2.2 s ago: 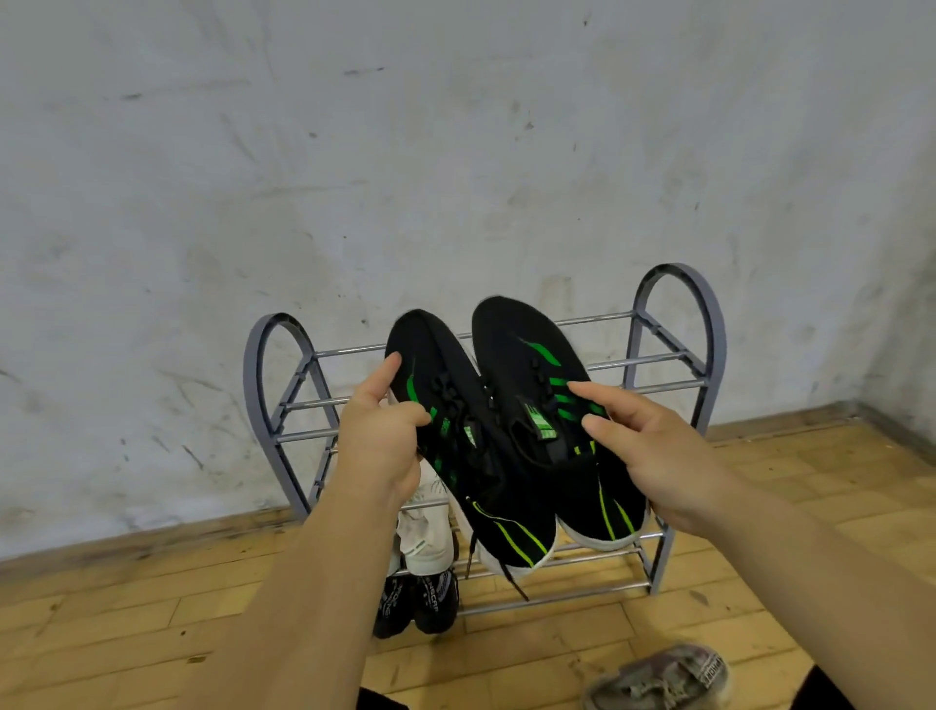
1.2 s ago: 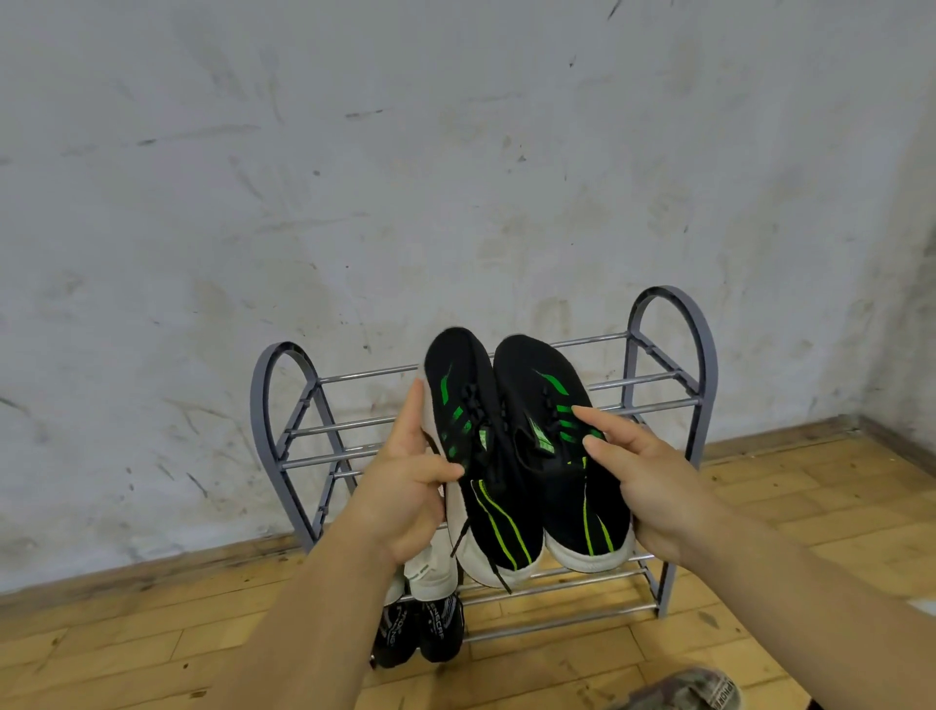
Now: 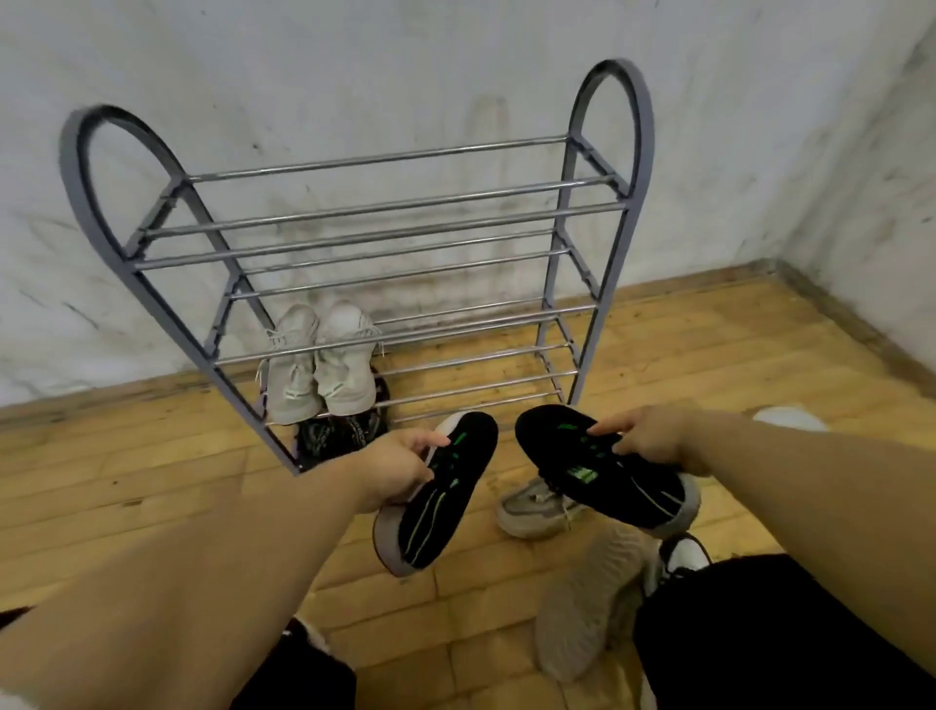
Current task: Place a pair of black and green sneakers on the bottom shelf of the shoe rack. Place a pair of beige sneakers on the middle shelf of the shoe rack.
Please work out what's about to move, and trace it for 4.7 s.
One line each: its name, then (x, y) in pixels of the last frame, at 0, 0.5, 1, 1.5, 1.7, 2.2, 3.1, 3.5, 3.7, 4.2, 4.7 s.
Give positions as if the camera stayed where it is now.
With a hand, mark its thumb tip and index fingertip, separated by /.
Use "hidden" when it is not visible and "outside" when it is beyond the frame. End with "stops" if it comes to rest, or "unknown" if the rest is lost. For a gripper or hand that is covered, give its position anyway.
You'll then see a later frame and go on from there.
black and green sneaker: (439, 490) (473, 411) (464, 386) (474, 378) (484, 375) (490, 379) stops
black and green sneaker: (603, 468) (525, 409) (507, 374) (513, 374) (522, 371) (532, 376) stops
beige sneaker with pink and grey panels: (541, 508) (541, 508) (541, 508) (541, 508) (541, 508) (551, 487) (465, 467) (425, 500) (403, 512) (373, 472) (448, 458)
beige sneaker with yellow stripe: (592, 600) (592, 600) (592, 600) (592, 600) (592, 600) (592, 600) (592, 600) (576, 622) (568, 621) (539, 481) (602, 500)
left hand: (421, 479)/(447, 444) (461, 427)/(461, 401) (479, 411)/(457, 391) (490, 436)/(474, 410) (502, 429)/(486, 404) (533, 509)/(509, 474) (433, 475)/(435, 421) (403, 506)/(408, 450) (384, 513)/(391, 458) (356, 475)/(353, 417) (420, 456)/(426, 396)
right hand: (622, 447)/(588, 435) (548, 418)/(538, 401) (501, 416)/(517, 393) (517, 426)/(531, 394) (522, 420)/(540, 386) (574, 471)/(597, 457) (583, 526)/(546, 449) (613, 599)/(564, 553) (593, 602)/(550, 553) (539, 462)/(515, 461) (603, 475)/(585, 381)

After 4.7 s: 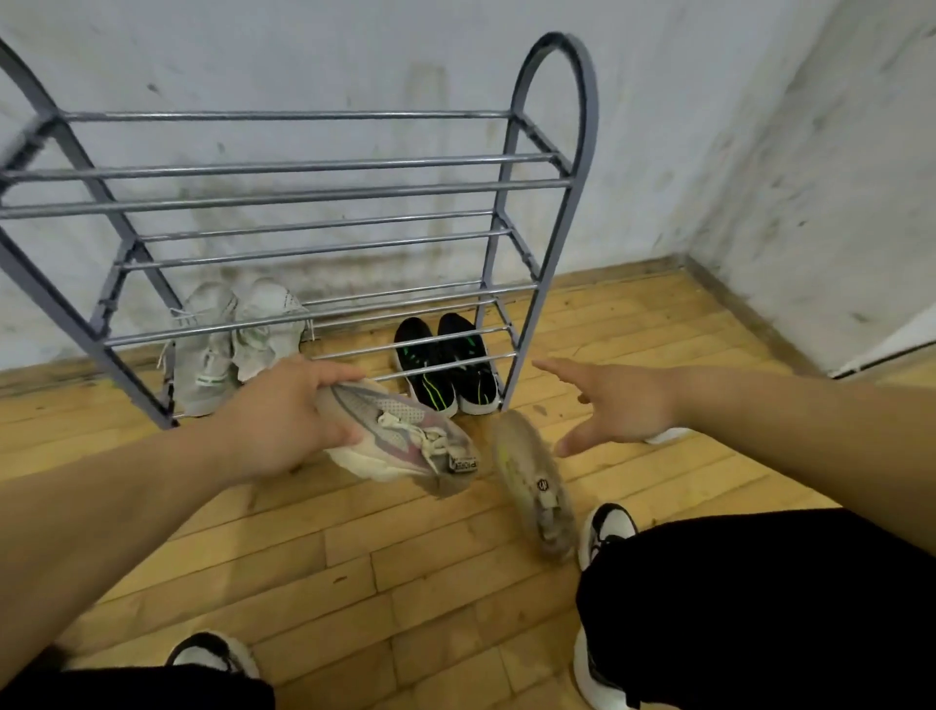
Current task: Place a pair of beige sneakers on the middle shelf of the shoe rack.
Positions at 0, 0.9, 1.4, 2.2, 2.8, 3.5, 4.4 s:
beige sneaker with pink and grey panels: (398, 436) (910, 549) (386, 248) outside outside outside outside
left hand: (365, 437)/(369, 373) (914, 535)/(920, 448) (337, 296)/(307, 187) outside outside outside outside
right hand: (554, 447)/(533, 356) (870, 617)/(904, 514) (463, 299)/(433, 144) outside outside outside outside

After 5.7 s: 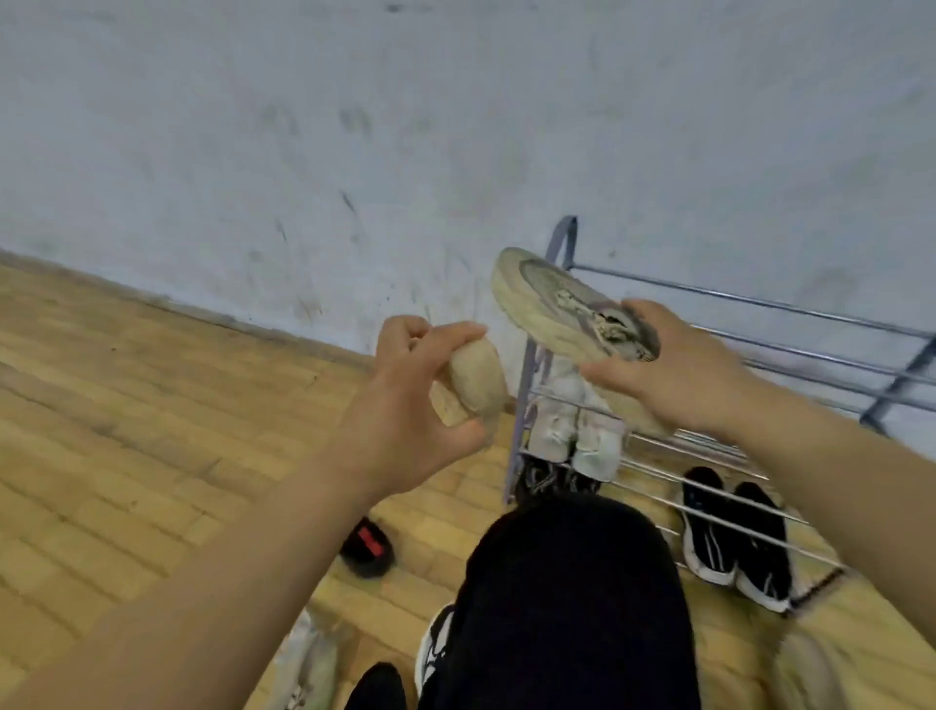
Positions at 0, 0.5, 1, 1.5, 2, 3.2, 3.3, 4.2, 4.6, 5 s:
beige sneaker with pink and grey panels: (578, 329) outside outside (816, 524) (780, 463) (858, 426) (858, 426) (858, 426) (815, 455) (791, 459)
beige sneaker with pink and grey panels: (468, 381) (815, 447) (743, 496) (715, 485) (702, 449) (882, 488) (874, 494) (859, 578) (819, 500) (821, 497)
left hand: (486, 428)/(482, 333) (765, 442)/(788, 380) (720, 485)/(752, 453) (699, 495)/(720, 458) (693, 475)/(703, 430) (907, 505)/(896, 455) (870, 512)/(888, 477) (758, 554)/(764, 498) (775, 533)/(759, 479) (764, 536)/(753, 486)
right hand: (578, 360)/(615, 298) outside outside/(921, 476) (789, 555)/(828, 533) (757, 486)/(792, 496) (925, 479)/(917, 446) (921, 488)/(911, 439) (909, 620)/(879, 565) (848, 536)/(849, 498) (798, 527)/(821, 505)

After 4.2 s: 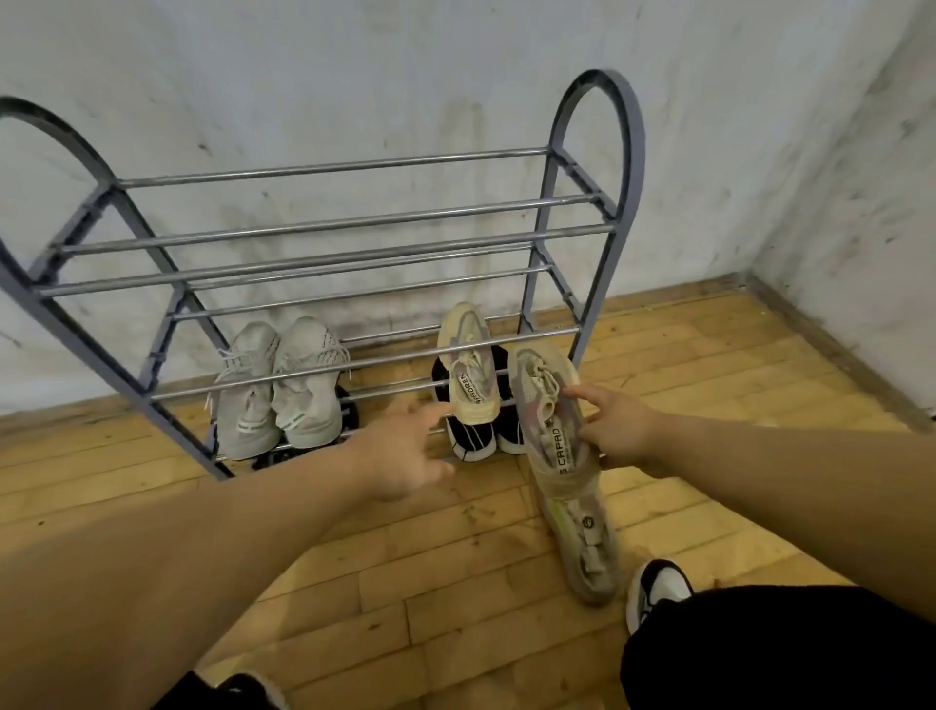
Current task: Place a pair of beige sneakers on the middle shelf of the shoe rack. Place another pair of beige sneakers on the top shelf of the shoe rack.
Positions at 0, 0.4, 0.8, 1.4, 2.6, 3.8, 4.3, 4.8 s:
beige sneaker with pink and grey panels: (468, 363) (468, 353) (467, 351) (456, 346) (468, 372) stops
beige sneaker with pink and grey panels: (551, 417) (505, 332) (497, 323) (488, 325) (507, 361) stops
beige sneaker with yellow stripe: (581, 539) (581, 539) (581, 539) (581, 539) (563, 520) outside outside outside
left hand: (459, 466)/(454, 395) (488, 408)/(465, 359) (486, 411)/(466, 366) (481, 402)/(456, 365) (487, 551)/(475, 493) outside outside outside
right hand: (587, 438)/(561, 396) (541, 374)/(534, 337) (507, 386)/(520, 353) (513, 384)/(520, 351) (548, 553)/(567, 502) outside outside outside

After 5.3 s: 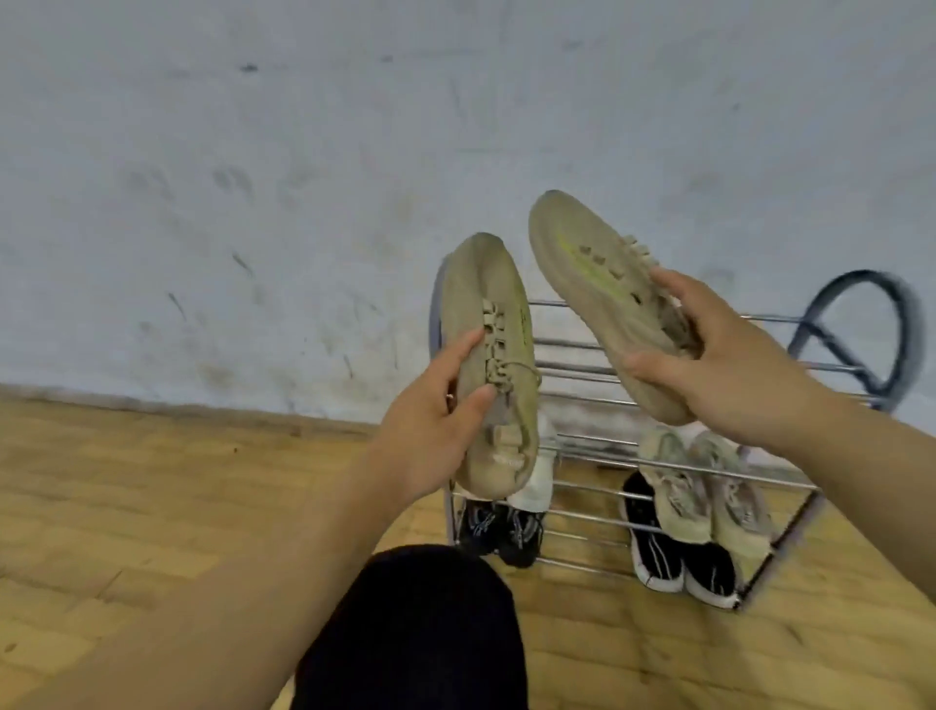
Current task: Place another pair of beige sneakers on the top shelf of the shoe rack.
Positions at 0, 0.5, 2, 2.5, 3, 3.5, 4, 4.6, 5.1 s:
beige sneaker with yellow stripe: (614, 300) (843, 336) (710, 410) (731, 409) (755, 408) (720, 415) stops
beige sneaker with yellow stripe: (490, 363) (684, 365) (629, 354) (745, 347) (864, 502) (818, 450) (773, 425) (774, 422) (779, 429)
left hand: (485, 381)/(481, 324) (661, 383)/(664, 332) (629, 369)/(613, 326) (767, 377)/(728, 325) (748, 510)/(757, 491) (715, 468)/(707, 421) (713, 463)/(700, 418) (726, 465)/(715, 418) (770, 479)/(745, 424)
right hand: (617, 350)/(641, 259) (838, 414)/(875, 322) (697, 433)/(701, 397) (761, 466)/(793, 347) outside/(895, 481) (832, 498)/(840, 446) (760, 459)/(789, 433) (794, 478)/(785, 452) (895, 546)/(886, 516)

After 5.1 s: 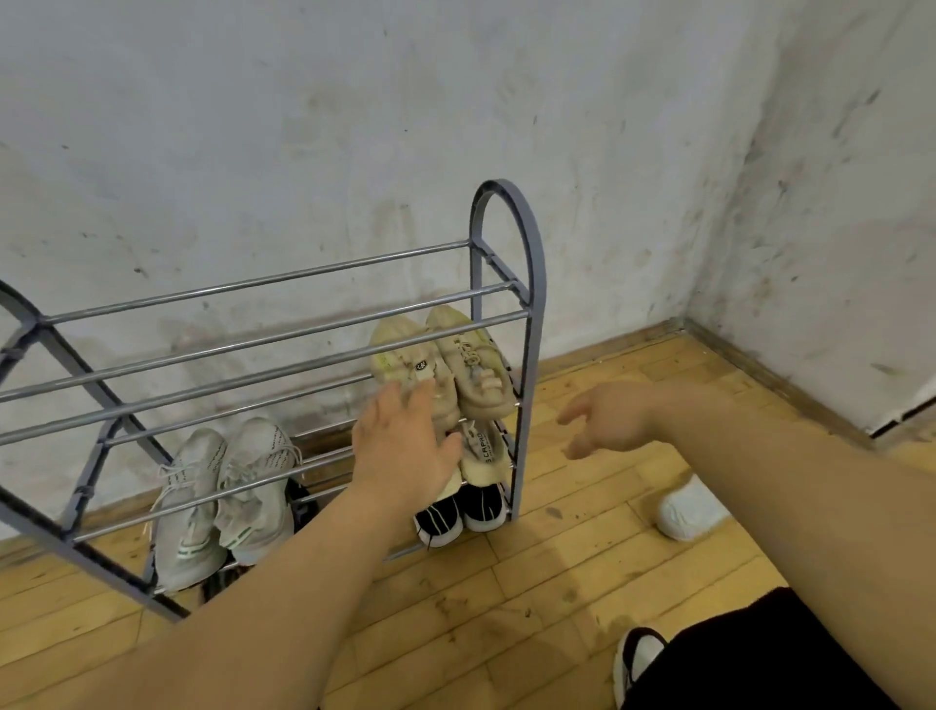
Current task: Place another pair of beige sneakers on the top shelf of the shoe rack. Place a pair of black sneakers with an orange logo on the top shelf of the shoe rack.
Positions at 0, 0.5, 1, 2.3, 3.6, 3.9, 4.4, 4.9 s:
left hand: (459, 431)/(428, 378) (795, 510)/(786, 440) outside/(907, 659) outside unknown
right hand: (563, 449)/(558, 415) (829, 626)/(844, 574) outside outside outside outside outside outside

